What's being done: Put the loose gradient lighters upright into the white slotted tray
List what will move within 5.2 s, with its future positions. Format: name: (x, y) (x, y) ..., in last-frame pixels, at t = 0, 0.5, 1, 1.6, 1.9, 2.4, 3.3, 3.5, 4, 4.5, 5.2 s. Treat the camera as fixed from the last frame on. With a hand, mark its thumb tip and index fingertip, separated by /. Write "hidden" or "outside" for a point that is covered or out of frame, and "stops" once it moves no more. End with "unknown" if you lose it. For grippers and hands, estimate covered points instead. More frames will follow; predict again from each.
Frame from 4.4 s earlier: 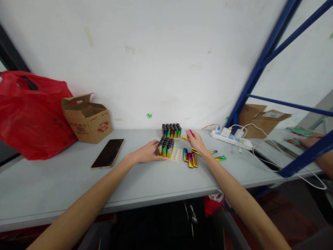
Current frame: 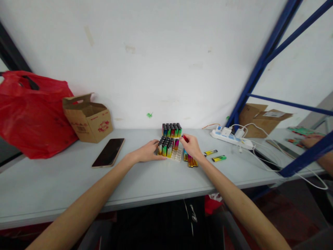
red-gold gradient lighter: (186, 139) (183, 141) (177, 145) stops
blue-gold gradient lighter: (186, 156) (186, 156) (186, 156) (186, 156) (186, 156) (185, 153) (186, 137) (187, 135) (187, 137) (188, 138) (184, 142)
right hand: (180, 137)/(185, 143) (179, 136)/(179, 138) (175, 143)/(175, 140) (177, 140)/(177, 139) (188, 134)/(187, 136) (182, 159)/(182, 149) (183, 137)/(183, 132) (184, 133)/(182, 132) (181, 134)/(187, 142) (182, 136)/(188, 143) (179, 137)/(180, 140)

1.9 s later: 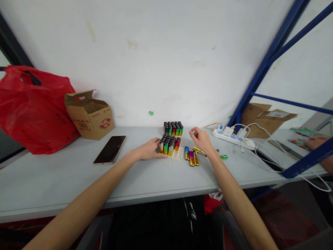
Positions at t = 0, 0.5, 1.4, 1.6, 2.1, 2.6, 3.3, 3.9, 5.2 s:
blue-gold gradient lighter: (187, 153) (186, 151) (188, 135) (189, 133) (190, 135) (190, 137) (186, 141) (178, 145) (177, 147)
silver-gold gradient lighter: (199, 151) (199, 151) (199, 151) (199, 151) hidden hidden hidden hidden (199, 133)
right hand: (189, 132)/(189, 134) (184, 157)/(184, 148) (184, 135)/(185, 130) (186, 132)/(184, 131) (183, 132)/(189, 141) (184, 134)/(190, 142) (181, 135)/(182, 138) (176, 145)/(177, 142) (196, 131)/(200, 132)

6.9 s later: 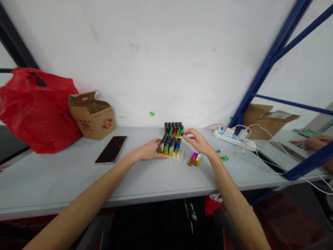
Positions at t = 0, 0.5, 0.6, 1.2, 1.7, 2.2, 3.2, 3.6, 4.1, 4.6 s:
silver-gold gradient lighter: (187, 138) (178, 147) (177, 148) (176, 149) (176, 149) (176, 149) (176, 149) (176, 150) (177, 147) (177, 147)
green-gold gradient lighter: (224, 158) (224, 158) (224, 158) (224, 158) (224, 158) (224, 158) (220, 157) (203, 134) (198, 130) (199, 133)
silver-gold gradient lighter: (217, 151) (217, 151) (217, 151) (217, 151) (217, 151) (210, 147) (198, 147) (198, 147) (198, 147) hidden
left hand: (168, 158)/(167, 148) (168, 158)/(167, 149) (168, 158)/(167, 149) (167, 158)/(167, 148) (168, 158)/(166, 151) (168, 158)/(166, 151) (168, 158)/(167, 149) (168, 158)/(167, 144) (170, 157)/(168, 140) (170, 156)/(167, 141)
right hand: (184, 136)/(183, 136) (180, 145)/(181, 142) (179, 146)/(181, 144) (177, 148)/(183, 149) (217, 151)/(214, 146) (212, 151)/(213, 148) (221, 163)/(222, 159) (204, 139)/(204, 137) (191, 127)/(189, 131) (185, 131)/(191, 141)

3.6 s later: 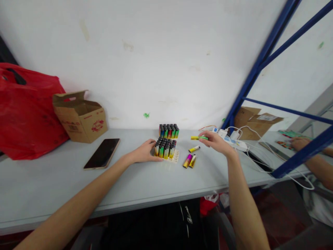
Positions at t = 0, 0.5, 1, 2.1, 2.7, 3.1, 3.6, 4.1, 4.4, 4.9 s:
green-gold gradient lighter: (200, 138) (190, 136) (190, 137) (175, 150) (175, 150) (174, 150) (173, 151) (169, 155) (169, 156) (172, 154)
silver-gold gradient lighter: (194, 149) (194, 149) hidden hidden hidden (193, 149) (192, 143) (188, 135) (189, 137) (186, 138)
right hand: (199, 141)/(199, 139) (186, 129)/(184, 133) (181, 134)/(187, 143) (172, 148)/(173, 144) (173, 149)/(174, 144) (196, 143)/(192, 142) (193, 146)/(194, 145) (185, 129)/(187, 133) (185, 128)/(184, 132) (185, 130)/(184, 141)

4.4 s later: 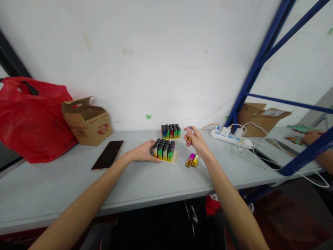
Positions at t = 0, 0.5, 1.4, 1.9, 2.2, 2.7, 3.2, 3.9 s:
silver-gold gradient lighter: (189, 136) (188, 137) (178, 143) (179, 143) (178, 145) stops
magenta-gold gradient lighter: (190, 160) (190, 160) (190, 160) (190, 160) (190, 160) (190, 160) (190, 160) (187, 140)
right hand: (186, 127)/(185, 131) (186, 129)/(186, 140) (177, 140)/(178, 139) (177, 141)/(179, 139) (177, 142)/(178, 141) (181, 149)/(179, 148) (184, 161)/(185, 148) (187, 147)/(181, 135)

